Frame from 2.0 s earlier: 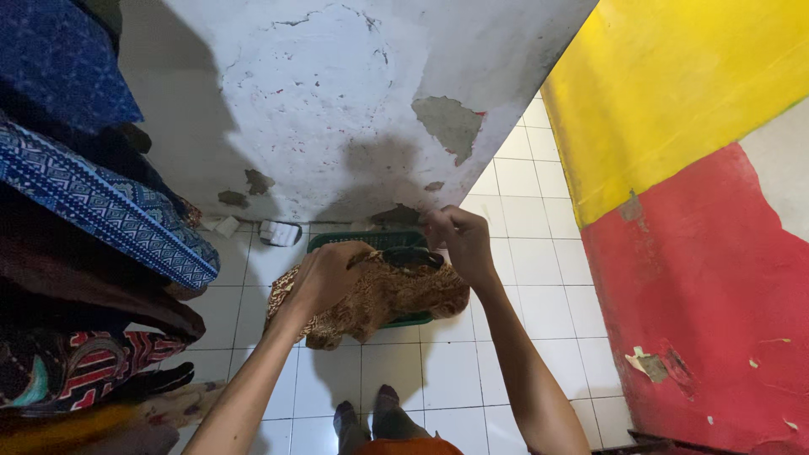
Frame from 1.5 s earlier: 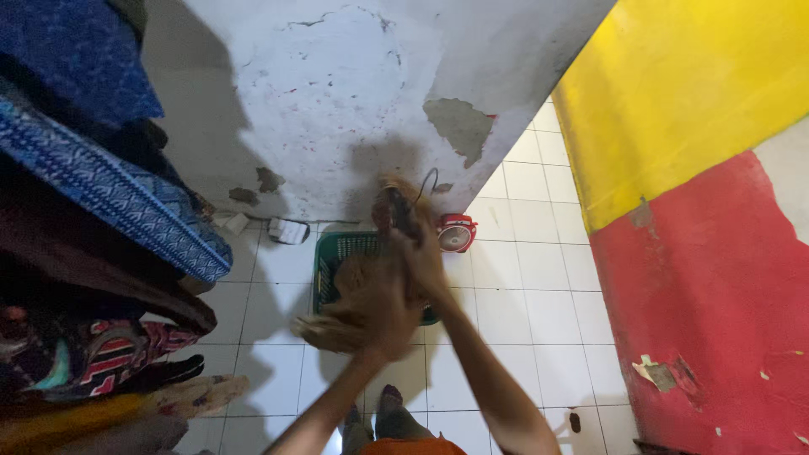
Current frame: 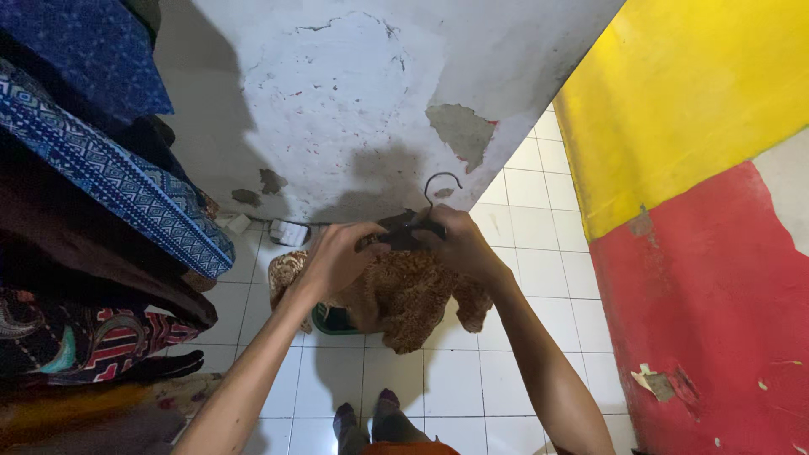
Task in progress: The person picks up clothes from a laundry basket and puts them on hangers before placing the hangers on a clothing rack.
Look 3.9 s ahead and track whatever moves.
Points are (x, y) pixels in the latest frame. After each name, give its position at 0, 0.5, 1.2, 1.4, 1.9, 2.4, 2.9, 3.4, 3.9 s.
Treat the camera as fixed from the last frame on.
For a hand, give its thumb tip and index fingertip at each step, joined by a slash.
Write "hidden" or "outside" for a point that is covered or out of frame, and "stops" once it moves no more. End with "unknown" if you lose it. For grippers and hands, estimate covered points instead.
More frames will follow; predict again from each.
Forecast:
brown and gold batik shirt: (394, 291) (397, 285) (392, 283) (390, 284) (400, 286) (391, 287) (363, 277) (358, 323) (265, 443)
black plastic hanger with metal hook: (411, 231) (417, 239) (430, 239) (427, 237) (403, 240) (400, 237) (353, 192) (263, 221) outside
left hand: (381, 252)/(384, 237) (346, 263)/(334, 206) (293, 260)/(302, 249) (276, 266)/(282, 262) (376, 254)/(373, 244) (396, 251)/(388, 237) (351, 225)/(351, 219) (305, 260)/(291, 235) outside
right hand: (416, 237)/(419, 225) (430, 230)/(431, 223) (440, 237)/(427, 224) (437, 236)/(428, 225) (414, 239)/(410, 229) (409, 241)/(403, 232) (342, 197)/(357, 189) (287, 231)/(291, 227) outside

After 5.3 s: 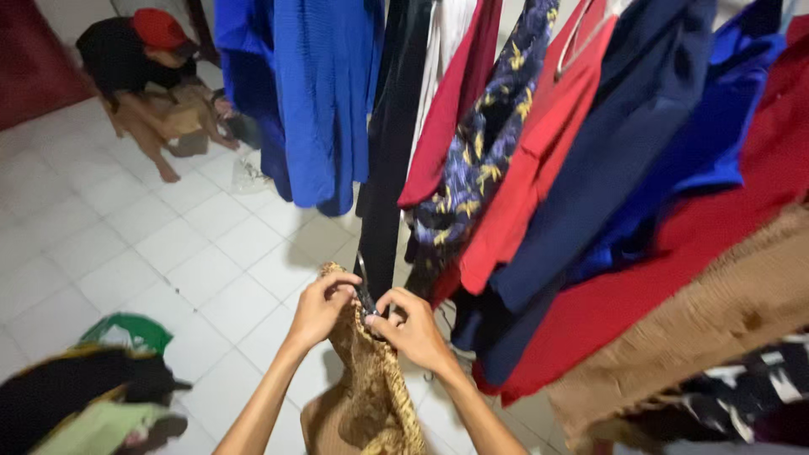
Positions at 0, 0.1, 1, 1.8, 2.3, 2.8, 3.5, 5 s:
brown and gold batik shirt: (369, 385) (365, 375) (349, 330) (359, 384) (354, 399) (347, 378) (348, 351) (452, 163)
black plastic hanger with metal hook: (368, 301) (364, 287) (385, 304) (414, 362) (389, 409) (383, 368) (360, 303) hidden
left hand: (350, 294)/(358, 287) (351, 281)/(360, 273) (389, 290)/(396, 291) (394, 355)/(414, 358) (360, 389)/(377, 393) (348, 325)/(360, 329) (381, 221)/(388, 225) (467, 81)/(476, 70)
right hand: (371, 328)/(383, 324) (365, 304)/(377, 300) (381, 312)/(385, 316) (393, 368)/(416, 383) (372, 413)/(389, 431) (366, 365)/(376, 377) (355, 320)/(373, 306) unknown

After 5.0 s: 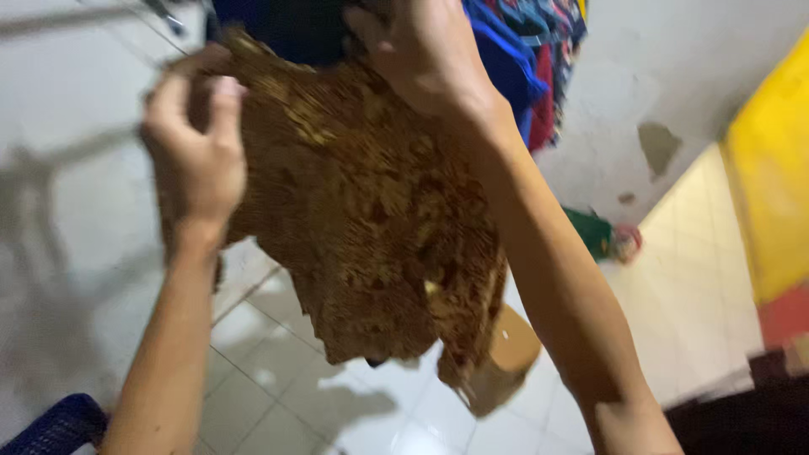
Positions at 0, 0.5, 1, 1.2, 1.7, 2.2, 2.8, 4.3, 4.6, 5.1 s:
brown and gold batik shirt: (373, 209) (421, 232) (510, 275) stops
left hand: (221, 86)/(220, 59) (169, 123)/(170, 123) outside outside outside outside outside outside outside outside

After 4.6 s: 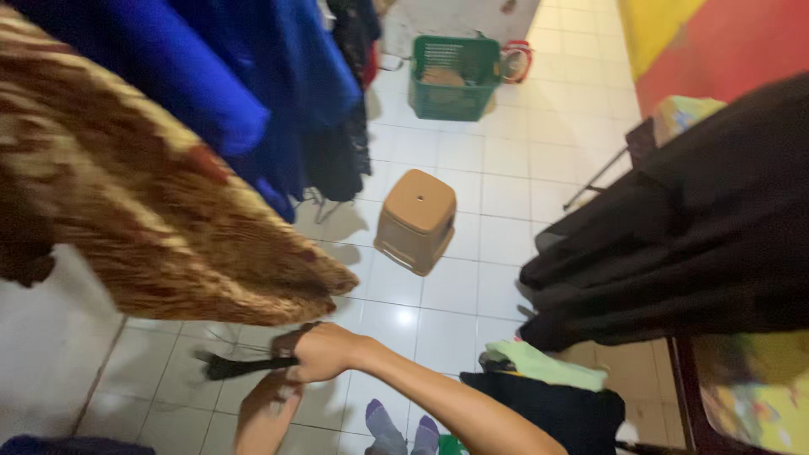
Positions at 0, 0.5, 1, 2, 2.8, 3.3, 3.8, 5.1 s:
black plastic hanger with metal hook: (253, 367) (415, 308) (441, 243) (475, 101) (512, 3) outside (541, 8) hidden
thin silver wire hanger: (250, 346) (409, 296) (440, 256) (497, 103) (523, 19) outside outside (557, 22)
plain tan top: (441, 77) (441, 77) (441, 77) (441, 77) (441, 77) (441, 77) (441, 77) (497, 90)
left hand: (301, 393)/(300, 376) (428, 330)/(431, 334) (441, 257)/(431, 245) (480, 101)/(479, 96) outside outside outside (498, 51)/(494, 53)
right hand: (291, 377)/(284, 361) (439, 327)/(441, 311) (457, 267)/(462, 270) (503, 96)/(493, 101) (528, 9)/(526, 11) outside outside outside/(546, 7)

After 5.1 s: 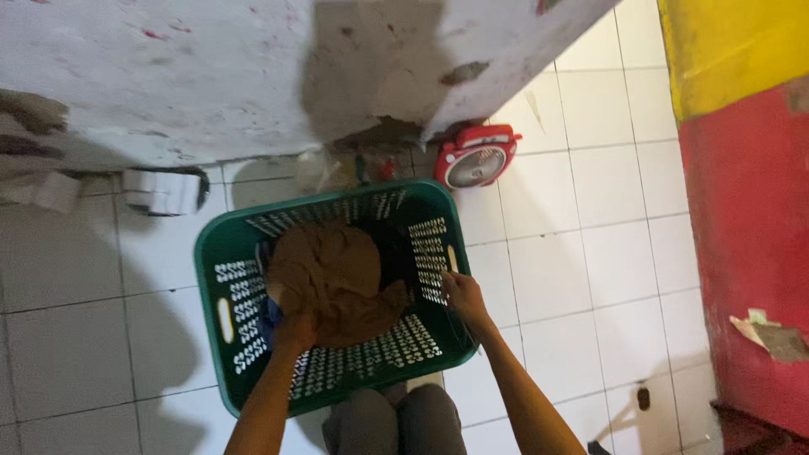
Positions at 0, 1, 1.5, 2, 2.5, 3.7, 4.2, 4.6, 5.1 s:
thin silver wire hanger: (455, 297) (421, 322) (333, 388) hidden hidden hidden hidden hidden hidden
plain tan top: (331, 283) (300, 284) hidden hidden hidden hidden hidden hidden hidden
left hand: (313, 326)/(310, 309) (260, 289)/(255, 269) outside/(148, 453) outside (192, 191)/(211, 184) unknown
right hand: (443, 269)/(440, 291) (450, 330)/(436, 332) outside unknown

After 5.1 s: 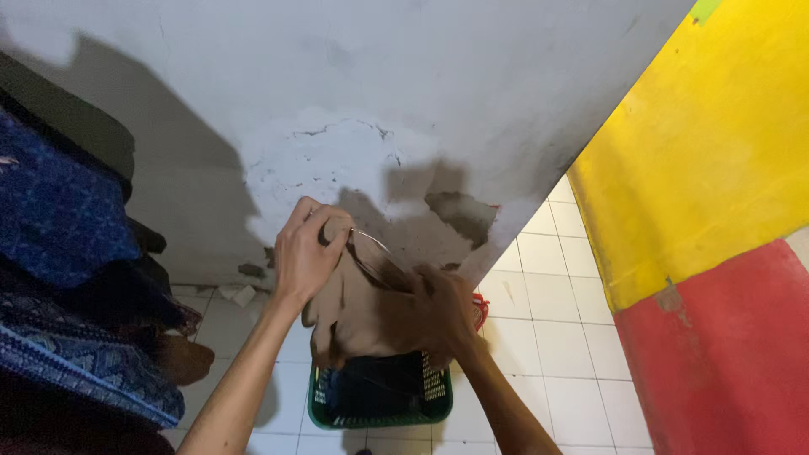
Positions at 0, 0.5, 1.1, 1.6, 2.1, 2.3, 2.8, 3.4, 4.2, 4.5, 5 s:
thin silver wire hanger: (402, 263) (422, 257) (434, 245) (414, 262) (431, 285) (436, 287) (336, 291) (278, 313) (181, 343) (84, 346) (169, 246)
plain tan top: (367, 310) (409, 310) (410, 296) (408, 322) (386, 341) (394, 344) (340, 352) (242, 373) (205, 383) (143, 408) (159, 353)
left hand: (341, 221)/(339, 210) (390, 276)/(385, 254) (378, 345)/(380, 341) (351, 290)/(355, 262) (327, 299)/(328, 291) (287, 294)/(293, 293) (281, 310)/(277, 306) (130, 362)/(119, 344) outside outside outside
right hand: (410, 274)/(411, 273) (410, 256)/(408, 251) (427, 247)/(424, 240) (414, 267)/(414, 267) (439, 292)/(433, 287) (441, 298)/(434, 288) (340, 295)/(348, 292) (279, 287)/(274, 283) (193, 328)/(180, 324) (93, 337)/(94, 329) (137, 214)/(121, 201)

